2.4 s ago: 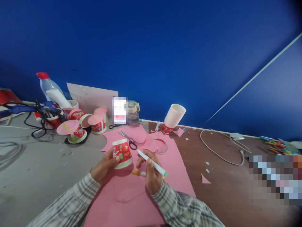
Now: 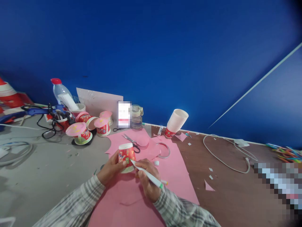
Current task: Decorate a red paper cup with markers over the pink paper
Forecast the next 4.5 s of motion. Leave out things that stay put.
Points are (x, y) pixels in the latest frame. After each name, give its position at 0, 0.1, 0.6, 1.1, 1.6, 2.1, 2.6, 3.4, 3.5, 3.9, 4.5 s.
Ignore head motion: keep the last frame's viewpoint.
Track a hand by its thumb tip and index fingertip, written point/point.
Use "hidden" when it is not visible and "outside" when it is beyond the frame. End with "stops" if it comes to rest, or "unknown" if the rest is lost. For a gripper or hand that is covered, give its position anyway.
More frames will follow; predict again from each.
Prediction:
right hand: (141, 170)/(135, 165) (141, 170)/(136, 165) (142, 170)/(136, 166) (143, 165)/(138, 161) (142, 168)/(137, 165) (146, 168)/(142, 158) (142, 168)/(139, 162) (138, 173)/(136, 163) (138, 174)/(135, 164) (148, 174)/(139, 163) (148, 172)/(138, 166)

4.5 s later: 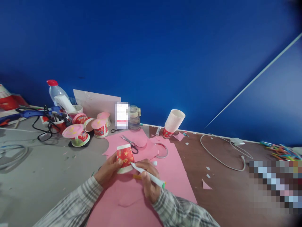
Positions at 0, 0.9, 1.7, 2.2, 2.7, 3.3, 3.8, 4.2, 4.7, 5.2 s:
white marker with green end: (149, 175) (147, 177) (147, 174) (148, 173) (148, 173) (151, 170) (152, 169) (150, 172) stops
right hand: (146, 172)/(135, 166) (141, 173)/(131, 173) (142, 169)/(134, 170) (142, 168)/(135, 171) (143, 167)/(136, 169) (146, 165)/(139, 167) (147, 164)/(139, 166) (144, 167)/(137, 170) (146, 166)/(138, 169) (142, 168)/(135, 171)

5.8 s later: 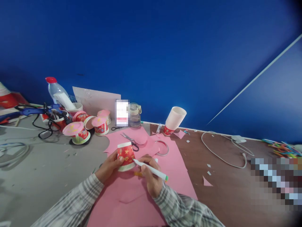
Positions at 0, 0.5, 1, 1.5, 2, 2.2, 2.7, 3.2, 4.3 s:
right hand: (143, 165)/(139, 162) (141, 168)/(137, 168) (143, 166)/(138, 165) (142, 166)/(138, 167) (141, 167)/(137, 168) (144, 164)/(139, 165) stops

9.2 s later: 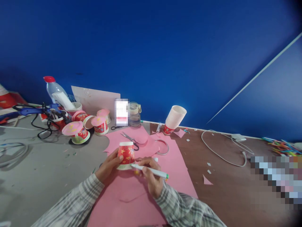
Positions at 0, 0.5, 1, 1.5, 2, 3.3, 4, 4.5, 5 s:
right hand: (143, 166)/(138, 167) (140, 169)/(136, 165) (140, 170)/(135, 166) (140, 171)/(135, 170) (140, 171)/(135, 171) (140, 171)/(135, 170) (141, 168)/(136, 167) stops

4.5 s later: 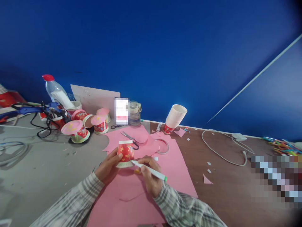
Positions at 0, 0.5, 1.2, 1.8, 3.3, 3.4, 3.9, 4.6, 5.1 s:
right hand: (142, 165)/(138, 164) (141, 166)/(137, 165) (142, 165)/(138, 164) (140, 167)/(136, 166) (141, 167)/(136, 167) (141, 167)/(137, 168) (142, 165)/(138, 164) (143, 166)/(139, 160) (143, 164)/(142, 152)

